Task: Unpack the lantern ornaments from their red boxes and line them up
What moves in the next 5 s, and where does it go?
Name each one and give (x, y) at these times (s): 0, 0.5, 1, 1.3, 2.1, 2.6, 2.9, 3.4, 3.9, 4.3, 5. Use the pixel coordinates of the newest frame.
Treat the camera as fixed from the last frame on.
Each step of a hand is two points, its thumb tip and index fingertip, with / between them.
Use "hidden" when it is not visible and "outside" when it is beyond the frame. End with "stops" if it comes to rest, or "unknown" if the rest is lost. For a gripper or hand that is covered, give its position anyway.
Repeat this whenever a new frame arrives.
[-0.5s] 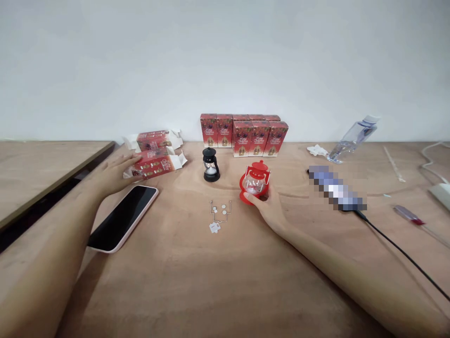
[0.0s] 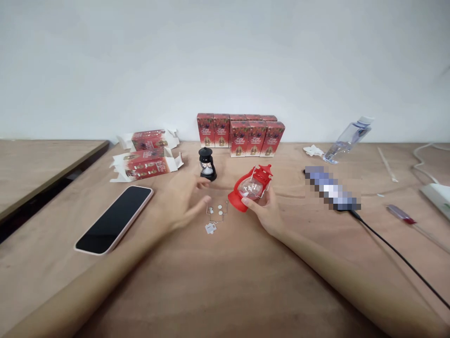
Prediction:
red lantern ornament: (250, 189) (239, 197) (231, 194) (228, 192) (218, 198) (218, 201) (220, 201) (221, 202) (221, 201) (220, 202) (222, 208)
bent wire lantern handle: (254, 189) (245, 198) (248, 186) (245, 186) (243, 200) (245, 201) (246, 200) (248, 201) (248, 201) (246, 204) (245, 217)
left hand: (208, 198)/(209, 185) (227, 218)/(228, 202) (221, 207)/(215, 194) (221, 207)/(209, 196) (205, 186)/(204, 196) (207, 190)/(210, 194) (207, 190)/(211, 196) (208, 191)/(212, 198) (209, 194)/(211, 195) (207, 195)/(209, 195) (209, 194)/(217, 203)
right hand: (243, 199)/(253, 179) (233, 210)/(241, 183) (253, 193)/(257, 189) (247, 194)/(248, 199) (249, 189)/(250, 198) (247, 193)/(249, 199) (247, 192)/(250, 199) (247, 192)/(251, 199) (246, 194)/(253, 201) (246, 195)/(253, 203) (246, 202)/(250, 208)

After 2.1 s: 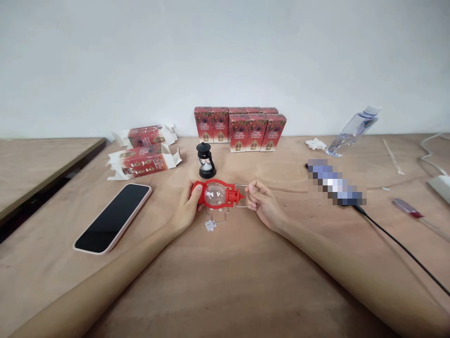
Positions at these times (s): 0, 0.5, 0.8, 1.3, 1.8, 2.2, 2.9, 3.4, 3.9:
red lantern ornament: (217, 194) (217, 197) (220, 198) (221, 198) (221, 198) (220, 199) (221, 205) stops
bent wire lantern handle: (243, 196) (245, 198) (247, 196) (248, 197) (248, 197) (246, 201) (245, 213) (250, 218) hidden
left hand: (204, 183)/(203, 193) (206, 187)/(209, 191) (206, 187)/(210, 193) (207, 188)/(211, 194) (208, 190)/(210, 192) (206, 192)/(208, 191) (208, 191)/(216, 200) stops
right hand: (249, 184)/(251, 194) (246, 189)/(249, 195) (247, 188)/(250, 195) (247, 188)/(251, 195) (246, 190)/(253, 197) (246, 191)/(253, 199) (246, 198)/(250, 204) (241, 197)/(242, 201) (239, 198)/(241, 205)

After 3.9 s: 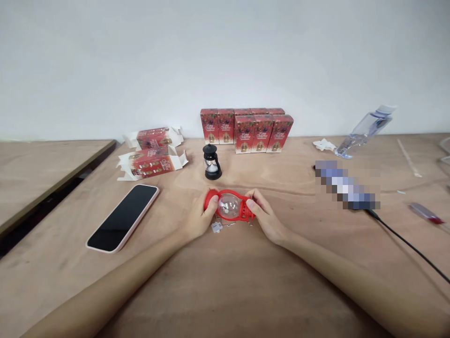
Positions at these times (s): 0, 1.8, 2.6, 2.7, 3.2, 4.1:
red lantern ornament: (230, 206) hidden (195, 176) (196, 176) (194, 175) (203, 182)
right hand: (245, 200)/(247, 207) (221, 235)/(232, 203) (222, 209)/(228, 192) (232, 213)/(233, 200) (205, 215)/(203, 215) (220, 196)/(227, 181)

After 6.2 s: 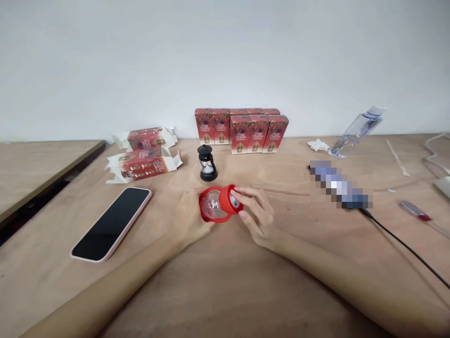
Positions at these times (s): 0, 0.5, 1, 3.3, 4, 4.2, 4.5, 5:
red lantern ornament: (217, 203) (215, 200) (212, 197) stops
small white battery cover: (234, 200) (233, 198) (230, 196) (225, 198) (226, 198) (226, 199) (227, 198) (227, 195)
left hand: (216, 212)/(211, 193) (208, 205)/(205, 192) (203, 201)/(202, 191) (205, 200)/(202, 189) (200, 201)/(198, 191) (198, 202)/(197, 191) stops
right hand: (242, 211)/(230, 194) (236, 199)/(239, 206) (236, 196)/(238, 201) (229, 197)/(228, 197) (227, 195)/(228, 200) (227, 195)/(228, 200) (229, 193)/(229, 200) (231, 190)/(233, 199)

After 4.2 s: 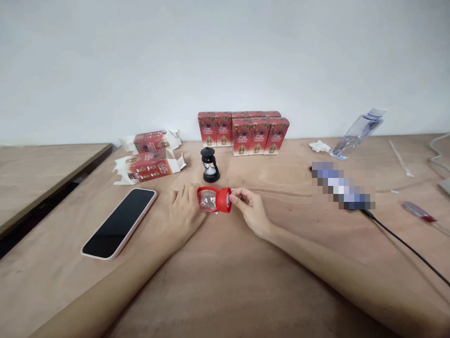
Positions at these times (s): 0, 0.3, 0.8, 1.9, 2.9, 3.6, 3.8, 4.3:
red lantern ornament: (213, 199) (214, 199) (212, 196) (212, 197) (212, 199) (210, 193) (209, 191) (240, 172)
small white battery cover: (229, 200) (229, 199) (229, 195) (232, 188) (232, 187) (233, 188) (232, 188) hidden
left hand: (201, 202)/(200, 192) (200, 204)/(200, 193) (199, 201)/(200, 193) (200, 200)/(200, 190) (200, 199)/(200, 190) (195, 201)/(197, 187) (195, 196)/(197, 185) (235, 155)/(248, 160)
right hand: (230, 196)/(231, 201) (231, 194)/(231, 200) (233, 191)/(235, 200) (228, 198)/(229, 200) (226, 198)/(229, 202) (238, 181)/(240, 187) (240, 180)/(236, 188) (248, 175)/(239, 174)

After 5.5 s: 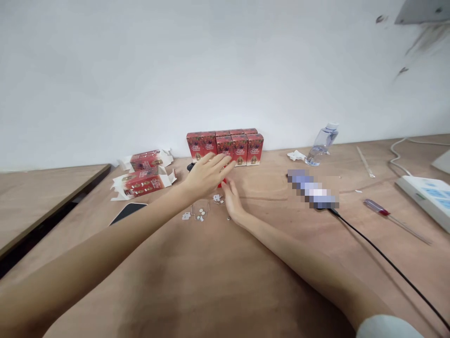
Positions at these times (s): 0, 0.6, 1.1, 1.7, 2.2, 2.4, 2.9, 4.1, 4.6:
small white battery cover: (186, 216) hidden hidden (185, 208) (187, 205) (187, 204) (193, 195) hidden (194, 197)
silver button battery: (229, 220) (230, 219) (222, 203) stops
left hand: (220, 174)/(234, 166) (207, 211)/(203, 196) unknown
right hand: (223, 182)/(222, 176) (231, 217)/(230, 219) (220, 209)/(222, 210) (202, 220)/(202, 219) (201, 220)/(200, 221) (201, 221)/(202, 220) (203, 220)/(206, 217) (205, 156)/(204, 157) (220, 151)/(218, 150)

